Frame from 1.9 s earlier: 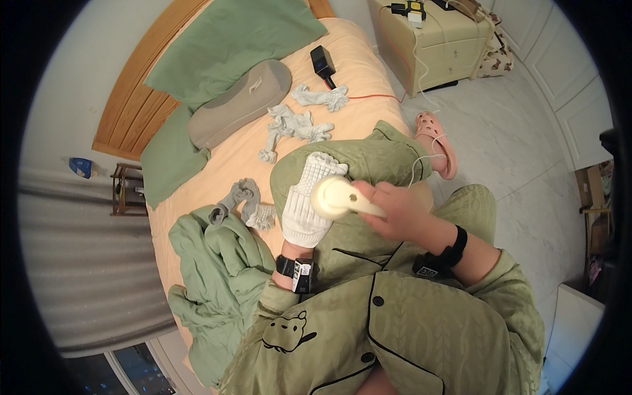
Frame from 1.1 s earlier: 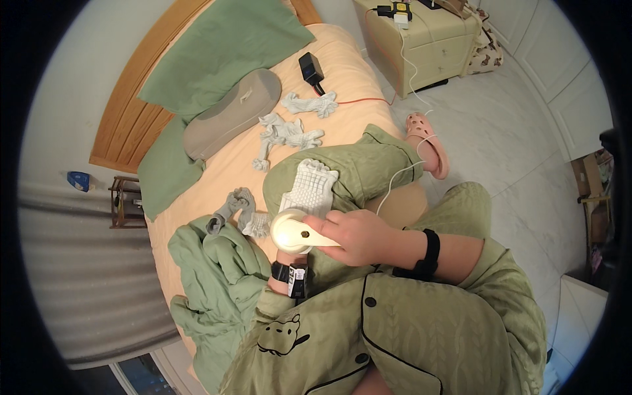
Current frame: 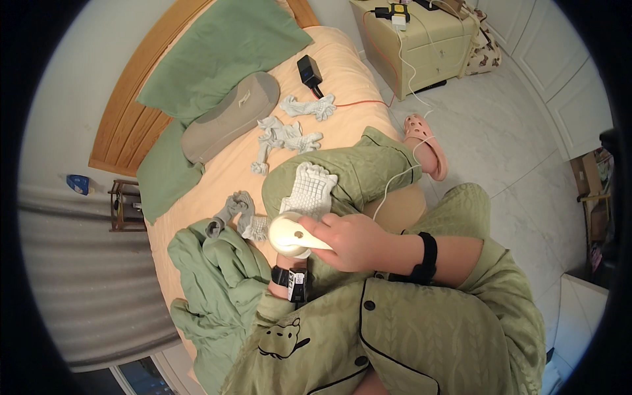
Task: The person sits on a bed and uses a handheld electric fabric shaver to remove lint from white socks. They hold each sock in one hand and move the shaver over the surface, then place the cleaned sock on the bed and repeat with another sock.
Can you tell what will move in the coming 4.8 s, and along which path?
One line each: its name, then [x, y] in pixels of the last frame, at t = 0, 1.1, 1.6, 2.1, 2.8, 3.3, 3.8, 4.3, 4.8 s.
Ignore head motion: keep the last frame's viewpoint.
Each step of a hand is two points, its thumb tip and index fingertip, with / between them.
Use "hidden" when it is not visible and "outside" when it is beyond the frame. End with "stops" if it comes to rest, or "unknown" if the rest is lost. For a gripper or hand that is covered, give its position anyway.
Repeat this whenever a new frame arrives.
cream electric fabric shaver: [293, 234] [308, 214] [318, 236] [337, 179] [310, 237] [323, 182] [316, 189] [290, 216] [312, 159]
white knitted toe sock: [307, 198] [307, 189] [300, 204] [301, 208] [302, 203] [300, 212] [300, 218] [310, 190] [307, 206]
left hand: [306, 234]/[309, 217] [320, 219]/[315, 204] [324, 228]/[316, 208] [314, 211]/[311, 198] [296, 227]/[309, 218] [316, 212]/[318, 199] [318, 213]/[317, 201] [322, 221]/[319, 210] [316, 216]/[316, 201]
right hand: [317, 251]/[303, 219] [332, 235]/[321, 202] [346, 251]/[327, 224] [356, 198]/[353, 166] [337, 252]/[318, 226] [343, 198]/[339, 168] [336, 207]/[330, 176] [315, 230]/[302, 200] [328, 173]/[325, 147]

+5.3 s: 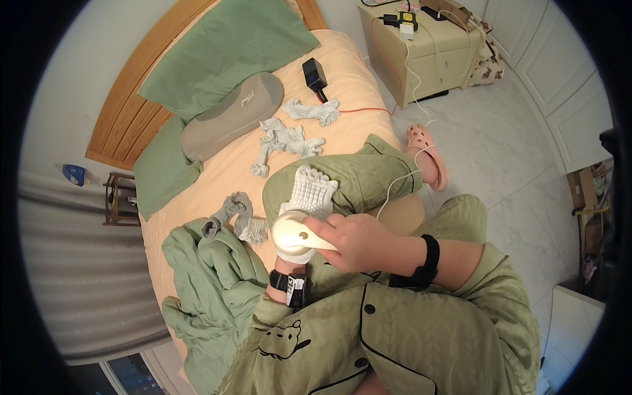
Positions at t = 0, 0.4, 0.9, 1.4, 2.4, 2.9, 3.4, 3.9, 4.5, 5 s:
cream electric fabric shaver: [296, 234] [304, 217] [320, 184] [338, 255] [316, 221] [324, 228] [322, 232] [304, 206] [335, 238] [305, 209]
white knitted toe sock: [308, 199] [312, 186] [303, 216] [309, 207] [308, 191] [306, 198] [306, 200] [307, 236] [307, 204] [307, 239]
left hand: [321, 225]/[320, 211] [317, 221]/[314, 205] [319, 218]/[321, 205] [323, 219]/[319, 199] [289, 198]/[307, 186] [323, 209]/[323, 191] [324, 213]/[319, 195] [329, 212]/[322, 194] [317, 210]/[322, 190] [298, 207]/[309, 197]
right hand: [322, 252]/[308, 220] [330, 234]/[313, 207] [341, 205]/[335, 173] [369, 264]/[346, 236] [341, 237]/[331, 207] [349, 245]/[338, 214] [350, 250]/[336, 220] [326, 224]/[318, 192] [363, 250]/[346, 226] [329, 226]/[320, 195]

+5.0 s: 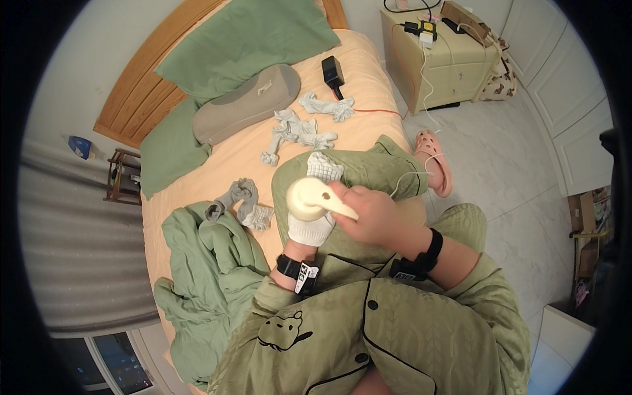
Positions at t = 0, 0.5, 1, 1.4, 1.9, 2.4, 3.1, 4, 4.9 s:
cream electric fabric shaver: [315, 197] [310, 216] [322, 208] [306, 234] [330, 228] [340, 208] [353, 198] [322, 247] [356, 190]
white knitted toe sock: [311, 229] [319, 183] [317, 178] [319, 193] [313, 194] [301, 196] [284, 190] [272, 195] [300, 224]
left hand: [306, 197]/[317, 189] [319, 209]/[324, 203] [328, 208]/[328, 196] [298, 221]/[309, 213] [325, 211]/[331, 199] [314, 201]/[314, 184] [294, 170]/[301, 153] [286, 202]/[270, 184] [316, 215]/[315, 187]
right hand: [336, 217]/[331, 185] [337, 236]/[325, 204] [346, 229]/[338, 196] [337, 251]/[319, 221] [356, 245]/[344, 215] [362, 229]/[355, 198] [372, 222]/[370, 191] [361, 257]/[341, 238] [370, 221]/[370, 184]

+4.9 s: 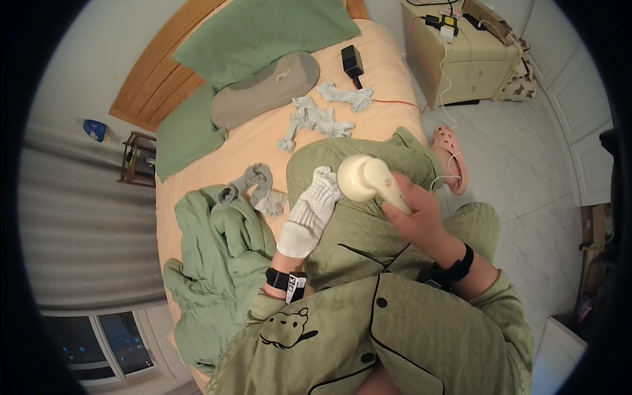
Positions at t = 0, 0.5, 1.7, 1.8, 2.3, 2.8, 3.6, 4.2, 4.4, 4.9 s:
cream electric fabric shaver: [370, 179] [353, 206] [363, 185] [355, 189] [362, 188] [362, 188] [340, 191] [342, 190] [342, 164] [355, 190]
white knitted toe sock: [312, 210] [314, 231] [319, 224] [318, 225] [319, 214] [317, 207] [323, 226] [324, 228] [335, 204] [325, 222]
left hand: [329, 202]/[330, 174] [317, 245]/[324, 223] [311, 195]/[310, 194] [309, 199]/[309, 197] [304, 205]/[308, 199] [304, 207]/[308, 193] [283, 186]/[322, 179] [297, 192]/[325, 182] [304, 193]/[327, 182] [313, 192]/[321, 185]
right hand: [383, 211]/[385, 174] [372, 229]/[365, 197] [386, 215]/[388, 175] [381, 219]/[381, 177] [387, 218]/[387, 179] [386, 221]/[388, 181] [361, 210]/[353, 178] [364, 212]/[355, 177] [360, 188]/[360, 155] [376, 217]/[383, 188]

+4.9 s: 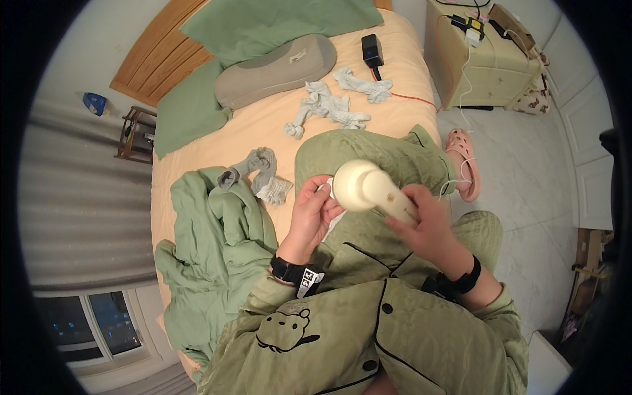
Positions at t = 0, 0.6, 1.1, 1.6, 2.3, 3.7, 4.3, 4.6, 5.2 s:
cream electric fabric shaver: [370, 190] [348, 192] [364, 194] [353, 187] [352, 195] [360, 166] [376, 155] [399, 165] [376, 188]
white knitted toe sock: [333, 219] [333, 225] [333, 222] [334, 223] hidden [345, 204] [349, 192] [320, 199] [342, 206]
left hand: [323, 186]/[332, 179] [297, 179]/[336, 176] stops
right hand: [389, 221]/[400, 191] [373, 219]/[372, 187] [383, 224]/[383, 192] [375, 217]/[375, 183] [377, 221]/[372, 190] [375, 199]/[378, 165] [387, 187]/[396, 155] [411, 200]/[421, 169] [392, 219]/[394, 190]

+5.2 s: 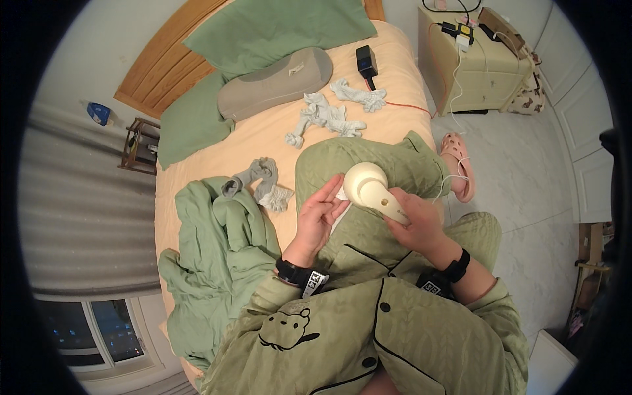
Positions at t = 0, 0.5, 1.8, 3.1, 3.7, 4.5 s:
cream electric fabric shaver: [371, 191] [358, 201] [353, 158] [379, 179] [371, 154] [367, 156]
white knitted toe sock: [341, 209] [336, 223] [334, 203] [334, 199] stops
left hand: [330, 204]/[337, 177] [317, 193]/[336, 175] [324, 177]/[314, 166] [327, 181]/[321, 177] [335, 201]/[320, 176] [337, 200]/[320, 169]
right hand: [388, 220]/[389, 192] [379, 223]/[377, 196] [367, 179]/[370, 159] [389, 197]/[392, 176] [379, 181]/[386, 155] [375, 187]/[383, 156]

